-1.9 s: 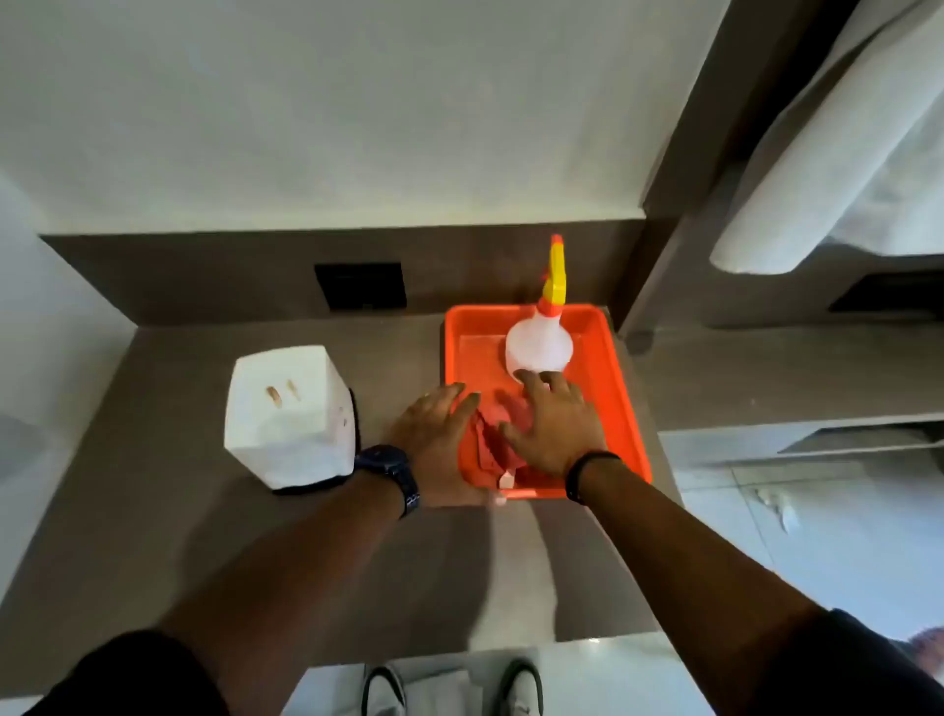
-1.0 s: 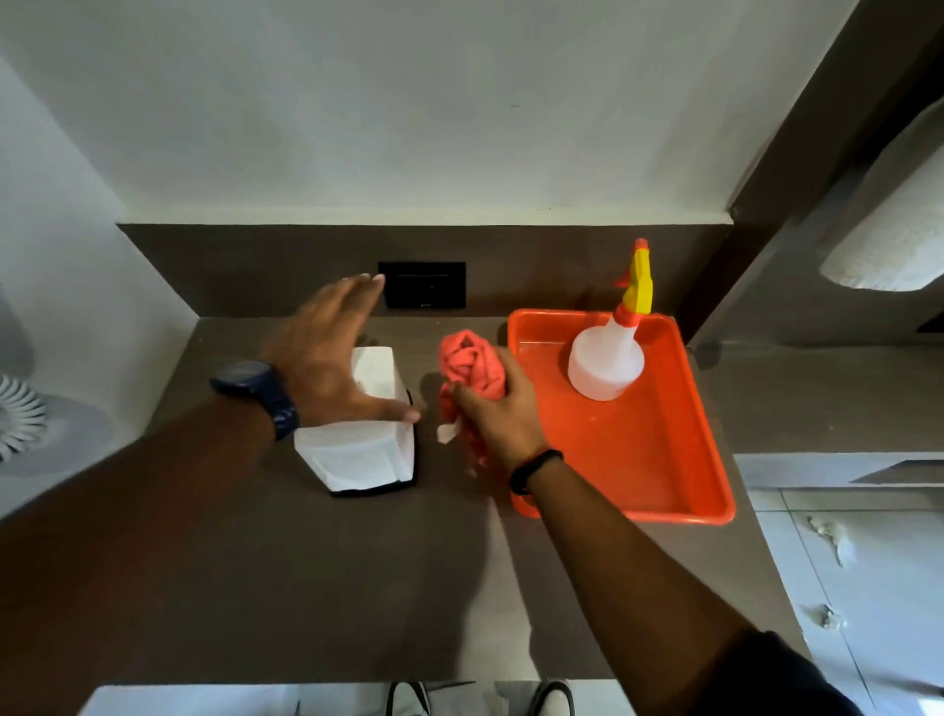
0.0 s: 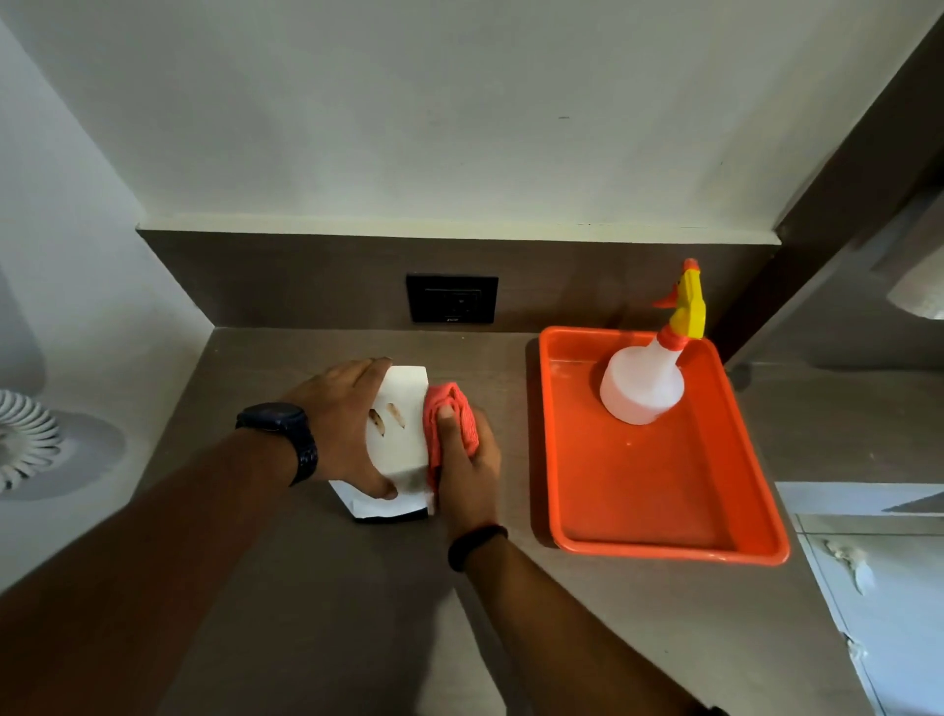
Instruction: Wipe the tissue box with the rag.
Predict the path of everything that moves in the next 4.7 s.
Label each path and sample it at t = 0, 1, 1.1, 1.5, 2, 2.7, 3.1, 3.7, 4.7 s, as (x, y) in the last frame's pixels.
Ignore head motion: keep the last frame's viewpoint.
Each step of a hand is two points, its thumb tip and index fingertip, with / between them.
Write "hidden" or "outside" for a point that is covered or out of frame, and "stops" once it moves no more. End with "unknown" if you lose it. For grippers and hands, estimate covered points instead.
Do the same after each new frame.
red rag: (448, 422) (447, 433) (441, 409) (448, 431) (447, 419) (446, 392) (456, 448) (398, 390) (400, 406)
left hand: (398, 497)/(392, 359) (399, 493)/(399, 355) (398, 494)/(400, 354) (398, 495)/(401, 357) (398, 494)/(399, 358) (397, 494)/(398, 358) (402, 494)/(398, 353) (384, 487)/(343, 321) (388, 481)/(343, 321)
right hand: (438, 405)/(432, 396) (437, 409)/(432, 401) (434, 386)/(436, 377) (441, 409)/(432, 401) (442, 399)/(435, 391) (436, 373)/(426, 371) (463, 415)/(452, 408) (343, 415)/(347, 388) (381, 401)/(386, 374)

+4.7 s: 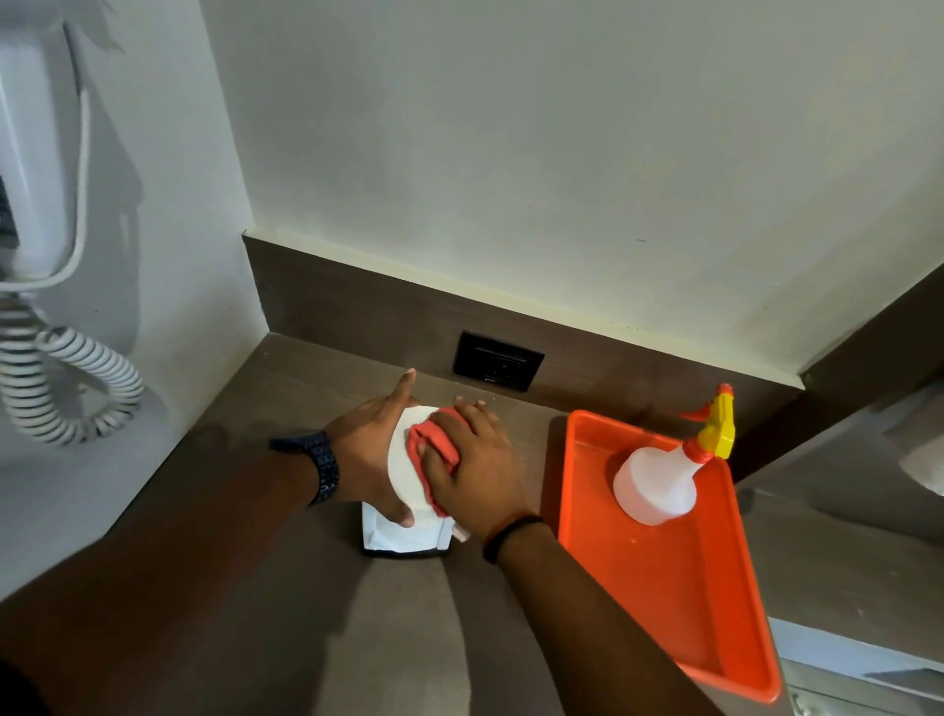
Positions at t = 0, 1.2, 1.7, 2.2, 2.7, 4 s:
right hand: (427, 443)/(433, 419) (418, 446)/(420, 424) (432, 444)/(430, 433) (415, 457)/(421, 439) (427, 438)/(428, 434) (412, 439)/(413, 441)

